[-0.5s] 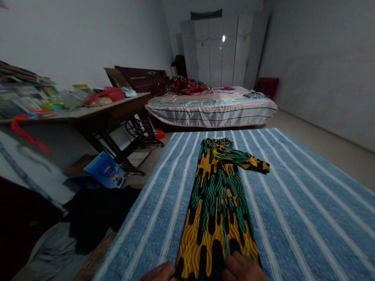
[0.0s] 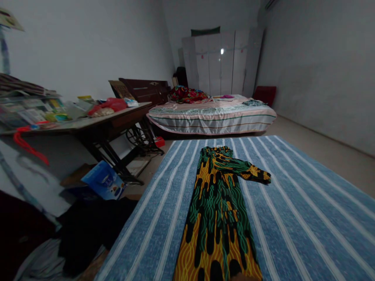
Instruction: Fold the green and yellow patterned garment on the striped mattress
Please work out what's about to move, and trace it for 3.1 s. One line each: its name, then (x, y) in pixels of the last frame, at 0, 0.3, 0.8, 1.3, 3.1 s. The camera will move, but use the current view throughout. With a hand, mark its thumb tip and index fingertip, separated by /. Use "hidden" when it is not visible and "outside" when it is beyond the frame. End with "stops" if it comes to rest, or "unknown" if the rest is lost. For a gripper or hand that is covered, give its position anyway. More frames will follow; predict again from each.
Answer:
green and yellow patterned garment: (218, 195) (218, 195) (218, 195) (214, 188) (215, 188)

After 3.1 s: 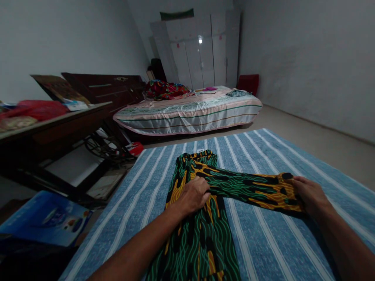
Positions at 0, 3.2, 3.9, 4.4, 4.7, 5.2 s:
left hand: (208, 192)/(207, 192) (195, 165)/(194, 164) (191, 165)/(191, 163) (193, 165)/(194, 163) stops
right hand: (284, 181)/(287, 180) (205, 229)/(203, 231) (218, 203)/(220, 209) (214, 207)/(219, 211) (216, 207)/(220, 211) (222, 210)/(222, 211)

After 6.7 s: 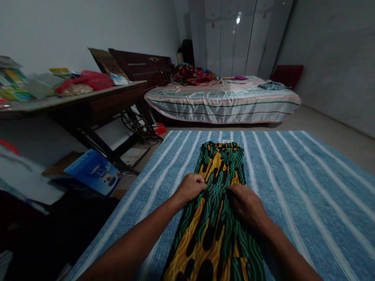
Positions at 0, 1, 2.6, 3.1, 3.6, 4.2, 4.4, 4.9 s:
green and yellow patterned garment: (218, 199) (218, 212) (216, 217) (214, 226) (213, 229) (214, 213) (214, 208) (217, 186)
left hand: (204, 186)/(204, 190) (198, 224)/(189, 227) unknown
right hand: (235, 196)/(227, 191) (236, 199)/(224, 190) (241, 206)/(232, 195) (234, 264)/(224, 255) outside (228, 262)/(221, 263) (232, 232)/(227, 235) (227, 178)/(229, 180)

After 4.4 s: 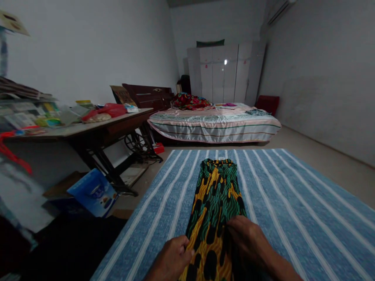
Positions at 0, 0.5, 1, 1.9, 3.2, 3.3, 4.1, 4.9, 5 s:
green and yellow patterned garment: (217, 211) (216, 202) (216, 200) (214, 202) (214, 203) (215, 204) stops
left hand: (191, 251)/(186, 257) (209, 202)/(207, 205) (218, 176)/(219, 178) (214, 172)/(214, 172) (220, 164)/(217, 164) (218, 164)/(217, 164) (219, 169)/(217, 170) (217, 166)/(215, 165) (219, 165)/(216, 164)
right hand: (231, 228)/(228, 233) (226, 189)/(227, 190) (225, 190)/(225, 189) (228, 188)/(226, 190) (230, 186)/(231, 192) (231, 185)/(232, 191) (231, 194)/(237, 196) (240, 195)/(241, 197) (240, 194)/(241, 197)

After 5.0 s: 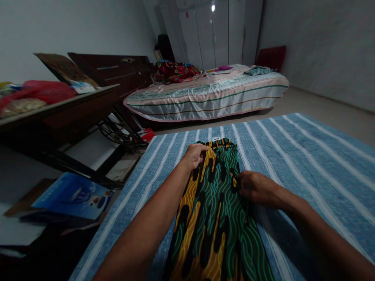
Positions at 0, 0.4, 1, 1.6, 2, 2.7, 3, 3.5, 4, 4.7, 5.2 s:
green and yellow patterned garment: (213, 200) (213, 201) (212, 200) (213, 199) (214, 198) (216, 201) (222, 206) stops
left hand: (211, 152)/(207, 151) (215, 152)/(211, 153) (207, 153)/(205, 153) (217, 151)/(213, 147) (211, 147)/(211, 144) (218, 168)/(223, 164) (222, 183)/(220, 171) (224, 189)/(218, 173) (229, 234)/(219, 201) outside/(216, 241) unknown
right hand: (244, 192)/(246, 197) (243, 192)/(245, 197) (242, 192)/(243, 196) (242, 192)/(243, 196) (243, 193)/(242, 196) (244, 192)/(242, 193) (231, 186)/(228, 186) (228, 191)/(222, 184) (228, 193)/(225, 183) (229, 240)/(225, 217) unknown

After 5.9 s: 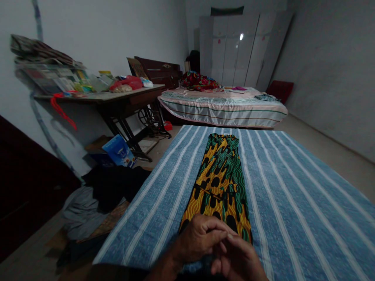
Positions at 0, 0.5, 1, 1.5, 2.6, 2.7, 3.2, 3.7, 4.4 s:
left hand: (228, 235)/(232, 240) (237, 244)/(242, 247) (239, 249)/(244, 251) (235, 255)/(243, 257) (215, 234)/(218, 238) (208, 222)/(212, 225) (200, 210)/(207, 212) (200, 204)/(206, 204) (200, 207)/(201, 198)
right hand: (226, 238)/(211, 226) (233, 245)/(225, 244) (236, 250)/(224, 254) (234, 252)/(219, 249) (221, 247)/(216, 241) (223, 235)/(219, 228) (222, 199)/(216, 197) (225, 199)/(219, 199) (226, 196)/(221, 196)

